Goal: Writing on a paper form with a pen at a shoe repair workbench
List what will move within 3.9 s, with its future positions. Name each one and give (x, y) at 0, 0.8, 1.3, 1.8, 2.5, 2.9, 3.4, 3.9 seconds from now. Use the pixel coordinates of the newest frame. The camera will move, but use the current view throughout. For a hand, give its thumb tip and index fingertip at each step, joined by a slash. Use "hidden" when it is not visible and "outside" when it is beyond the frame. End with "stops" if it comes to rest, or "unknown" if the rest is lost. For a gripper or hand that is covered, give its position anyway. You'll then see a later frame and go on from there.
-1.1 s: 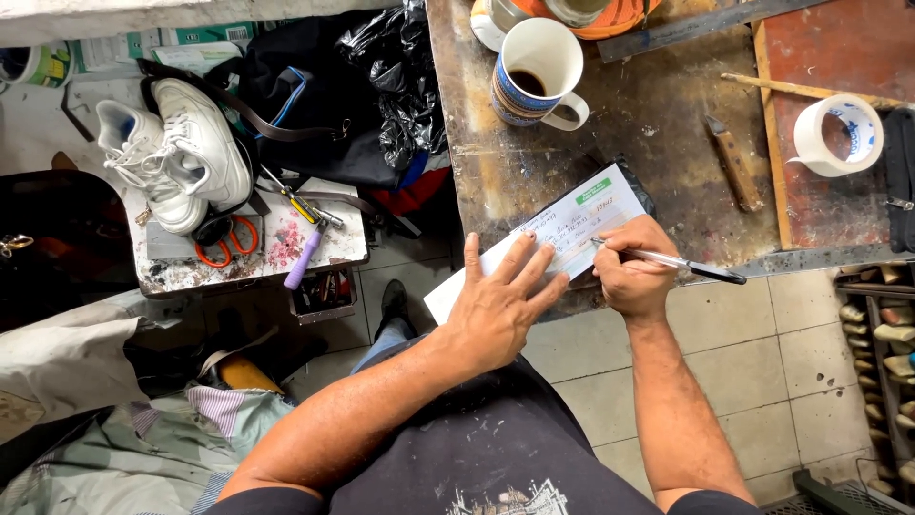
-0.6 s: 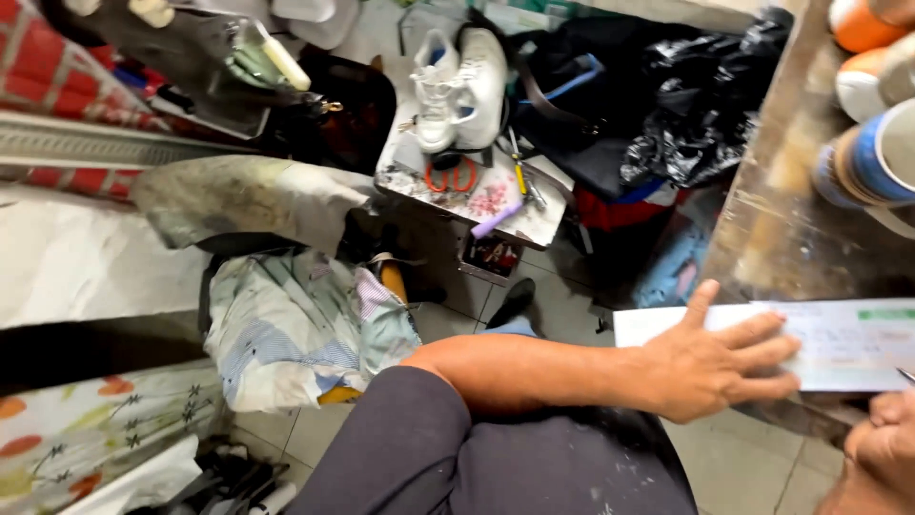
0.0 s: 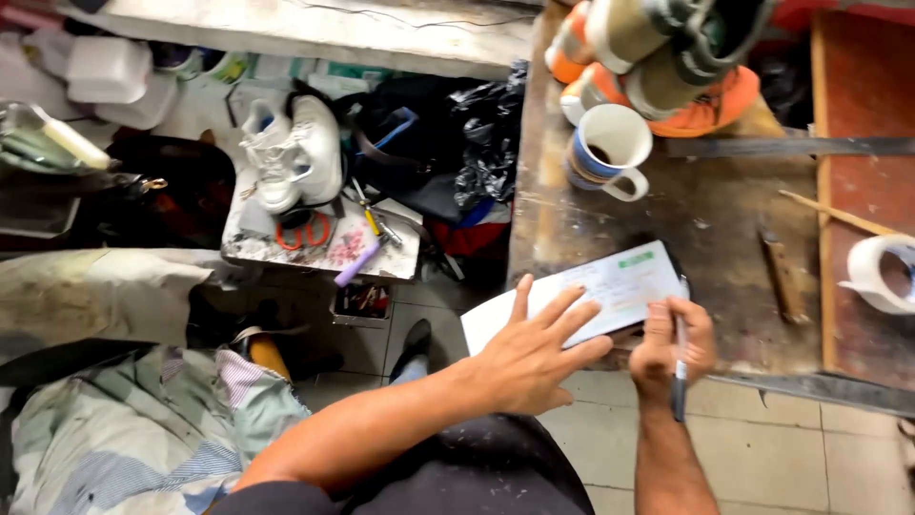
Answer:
black and silver pen: (681, 351) (696, 334) (688, 337) (680, 339) (882, 336) (910, 318) (750, 269) (714, 317)
roll of masking tape: (885, 273) hidden hidden hidden (904, 268) outside (724, 209) (710, 204)
left hand: (561, 406)/(600, 346) (449, 406)/(433, 389) (404, 380)/(387, 365) (407, 363)/(405, 341) (398, 340)/(391, 320) (446, 338)/(431, 314) (479, 357)/(464, 338) (585, 351)/(584, 294)

